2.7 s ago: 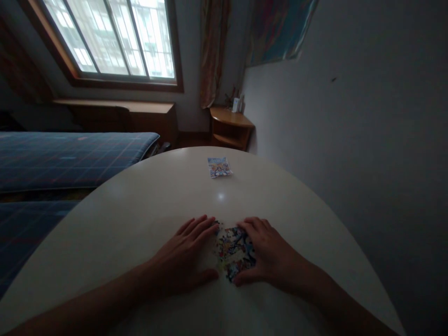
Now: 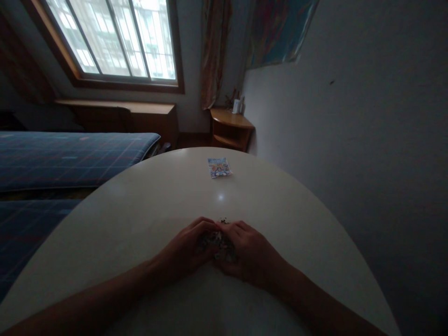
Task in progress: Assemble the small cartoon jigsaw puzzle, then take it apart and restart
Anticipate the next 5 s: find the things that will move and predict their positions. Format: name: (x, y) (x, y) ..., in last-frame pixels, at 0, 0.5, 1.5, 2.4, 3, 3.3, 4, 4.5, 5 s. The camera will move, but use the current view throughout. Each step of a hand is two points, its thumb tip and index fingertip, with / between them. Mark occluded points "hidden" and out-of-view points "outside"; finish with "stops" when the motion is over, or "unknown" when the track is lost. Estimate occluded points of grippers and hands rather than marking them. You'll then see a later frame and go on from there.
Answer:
small cartoon jigsaw puzzle pieces: (219, 246) (223, 242) (218, 249) (229, 246) stops
left hand: (212, 248)/(220, 234) (211, 239)/(216, 238) (203, 225)/(204, 231) (210, 240)/(207, 239) (203, 223)/(207, 221) (206, 230)/(212, 232) (214, 251)/(219, 243) (198, 281)/(217, 234) (204, 251)/(215, 225)
right hand: (217, 262)/(212, 227) (222, 232)/(221, 238) (218, 288)/(213, 241) (228, 219)/(222, 213) (246, 246)/(224, 225) (248, 236)/(233, 223) (248, 236)/(240, 235) (270, 294)/(247, 224) (267, 309)/(252, 231)

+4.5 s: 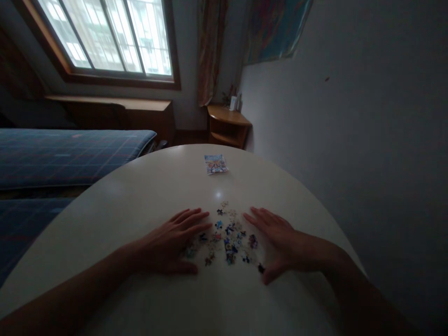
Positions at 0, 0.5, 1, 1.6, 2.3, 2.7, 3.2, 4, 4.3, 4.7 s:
small cartoon jigsaw puzzle pieces: (225, 241) (224, 238) (212, 227) (205, 230) (194, 234) (191, 236) (197, 236) (204, 229) (213, 227) (215, 228)
left hand: (195, 274)/(214, 228) (201, 246)/(212, 220) (203, 227)/(209, 213) (199, 216)/(190, 224) (182, 187)/(179, 204) (181, 224)/(186, 213) (186, 225)/(195, 225) (185, 230)/(187, 231) (196, 242)/(202, 216) (202, 230)/(206, 228)
right hand: (265, 284)/(244, 219) (262, 299)/(248, 225) (202, 248)/(207, 205) (213, 221)/(212, 216) (211, 223)/(205, 214) (206, 262)/(201, 218) (211, 224)/(213, 219) (228, 225)/(220, 224) (235, 212)/(228, 210) (244, 239)/(233, 226)

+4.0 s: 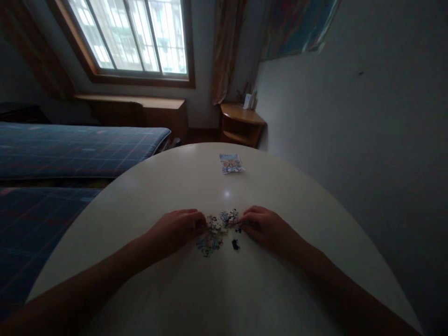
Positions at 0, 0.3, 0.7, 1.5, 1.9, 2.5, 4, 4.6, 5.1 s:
small cartoon jigsaw puzzle pieces: (220, 229) (229, 227) (231, 228) (223, 228) (234, 226) (230, 227) (227, 233) (230, 228) (218, 225)
left hand: (201, 228)/(203, 229) (212, 241)/(219, 216) (218, 229)/(221, 228) (212, 220)/(224, 216) (222, 227)/(228, 222) (223, 232)/(232, 220) (209, 249)/(225, 222) (215, 221)/(219, 215) (208, 225)/(214, 204)
right hand: (244, 227)/(236, 225) (252, 214)/(245, 211) (261, 242)/(250, 228) (230, 232)/(226, 219) (238, 210)/(235, 208) (233, 229)/(227, 221) (243, 243)/(237, 215) (239, 218)/(234, 217) (234, 232)/(229, 225)

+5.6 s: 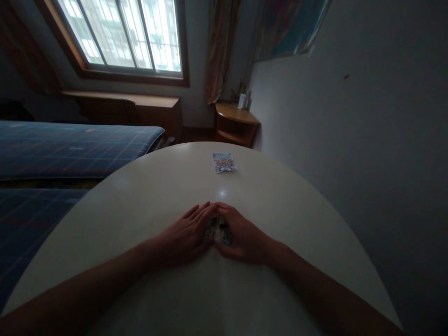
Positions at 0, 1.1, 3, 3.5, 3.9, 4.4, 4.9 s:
small cartoon jigsaw puzzle pieces: (218, 230) (202, 216) (169, 191) (168, 191) (173, 192) stops
left hand: (213, 240)/(218, 205) (236, 220)/(235, 203) (200, 191)/(201, 179) (202, 189)/(203, 178) (222, 202)/(226, 193) (224, 214)/(228, 195) (223, 215)/(229, 196)
right hand: (217, 246)/(211, 210) (251, 203)/(242, 199) unknown

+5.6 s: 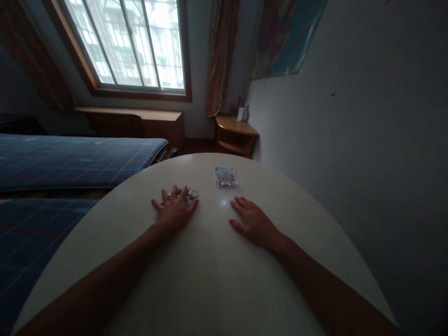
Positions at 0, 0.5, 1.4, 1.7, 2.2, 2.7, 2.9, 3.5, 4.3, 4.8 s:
small cartoon jigsaw puzzle pieces: (181, 198) (191, 197) (208, 211) (216, 209) (229, 216) stops
left hand: (196, 199)/(185, 188) (202, 197)/(197, 185) (189, 209)/(180, 194) (221, 213)/(215, 195) (222, 216)/(225, 202) (218, 229)/(220, 225) (218, 227)/(220, 226) (217, 218)/(217, 220) (219, 219)/(221, 219) (223, 236)/(227, 233)
right hand: (231, 221)/(231, 202) (230, 221)/(231, 202) (230, 219)/(231, 202) (237, 206)/(239, 214) (240, 207)/(242, 215) (235, 234)/(234, 227) (236, 231)/(235, 228) (236, 224)/(237, 225) (245, 219)/(245, 222) (240, 239)/(239, 235)

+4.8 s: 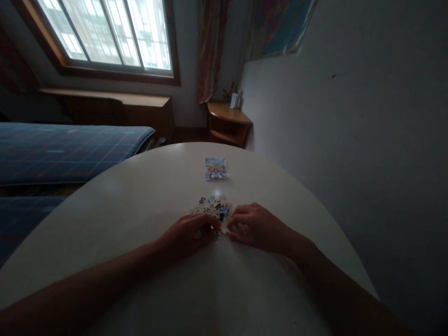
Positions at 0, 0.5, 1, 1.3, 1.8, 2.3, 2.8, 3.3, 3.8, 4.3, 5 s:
left hand: (212, 233)/(217, 229) (212, 232)/(218, 232) (215, 231)/(217, 235) (214, 229)/(216, 231) (211, 227)/(213, 229) (210, 220)/(210, 221) (210, 219)/(210, 220) (210, 216)/(210, 218) (189, 196)/(190, 197) (203, 214)/(206, 208) (203, 211)/(205, 210)
right hand: (231, 234)/(230, 230) (231, 230)/(233, 232) (238, 232)/(233, 229) (238, 229)/(236, 232) (234, 222)/(232, 219) (230, 226)/(233, 223) (231, 215)/(232, 216) (224, 217)/(224, 219) (241, 203)/(242, 205) (232, 206)/(225, 201) (233, 206)/(230, 202)

